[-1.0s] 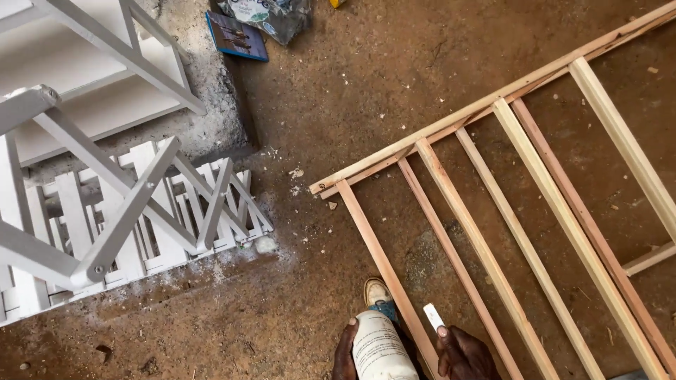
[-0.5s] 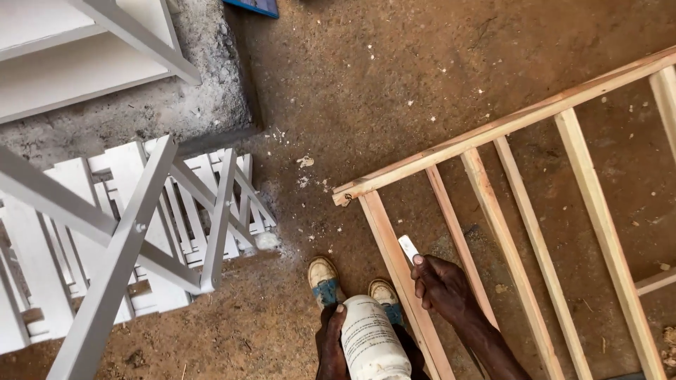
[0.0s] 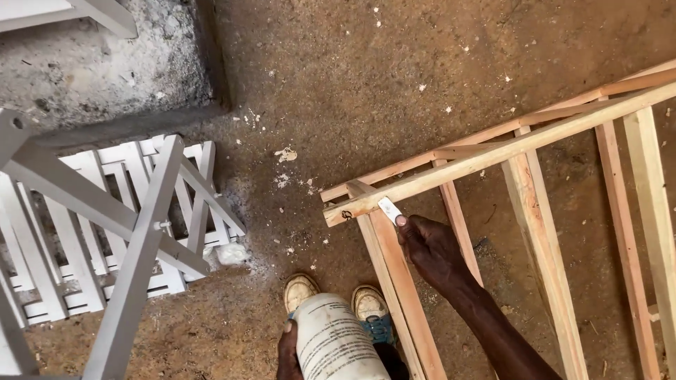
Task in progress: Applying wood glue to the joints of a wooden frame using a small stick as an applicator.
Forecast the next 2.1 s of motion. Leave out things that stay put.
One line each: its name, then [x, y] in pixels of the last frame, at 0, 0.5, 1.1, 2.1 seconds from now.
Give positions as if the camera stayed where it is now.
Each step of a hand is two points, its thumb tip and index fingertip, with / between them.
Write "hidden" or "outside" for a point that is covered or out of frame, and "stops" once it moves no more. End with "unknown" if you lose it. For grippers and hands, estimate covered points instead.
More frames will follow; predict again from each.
white plastic glue jar: [336, 342] [339, 333] [327, 333] [328, 328]
left hand: [295, 335]/[301, 323] [286, 315]/[298, 310] [275, 309]/[288, 305] [274, 295]/[299, 283]
right hand: [401, 220]/[400, 246] [400, 225]/[418, 247] [386, 215]/[387, 255] [388, 222]/[383, 259]

